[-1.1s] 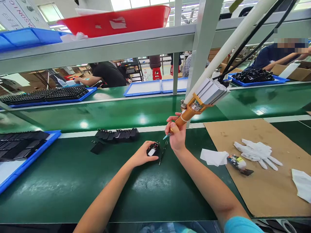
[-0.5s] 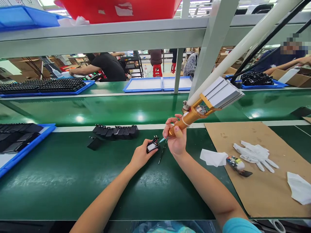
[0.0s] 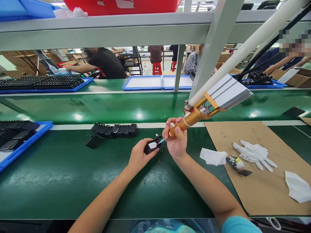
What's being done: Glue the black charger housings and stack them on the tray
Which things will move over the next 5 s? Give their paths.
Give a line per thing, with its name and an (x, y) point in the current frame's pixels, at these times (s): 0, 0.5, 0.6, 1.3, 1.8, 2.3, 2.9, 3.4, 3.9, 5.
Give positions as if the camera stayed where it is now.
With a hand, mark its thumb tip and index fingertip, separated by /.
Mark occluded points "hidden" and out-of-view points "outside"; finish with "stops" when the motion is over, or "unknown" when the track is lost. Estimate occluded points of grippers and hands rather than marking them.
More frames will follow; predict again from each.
gold glue dispenser gun: (198, 114) (198, 114) (199, 114) (196, 115) (191, 118) (188, 121) (197, 111) (195, 113) (196, 114) (198, 113)
black charger housing: (153, 145) (153, 145) (154, 146) (155, 147) (151, 143) (153, 144) (152, 146) (152, 149) hidden (134, 145)
left hand: (156, 149)/(153, 142) (155, 150)/(154, 142) (156, 150)/(155, 142) (160, 151)/(157, 143) (157, 149)/(154, 139) (156, 148)/(156, 140) (157, 148)/(158, 143) (156, 148)/(157, 145) (156, 148)/(157, 146) (129, 136)/(137, 128)
right hand: (175, 127)/(176, 123) (176, 128)/(177, 120) (177, 128)/(177, 120) (184, 131)/(175, 120) (180, 128)/(176, 116) (179, 126)/(175, 117) (179, 126)/(177, 116) (179, 124)/(178, 116) stops

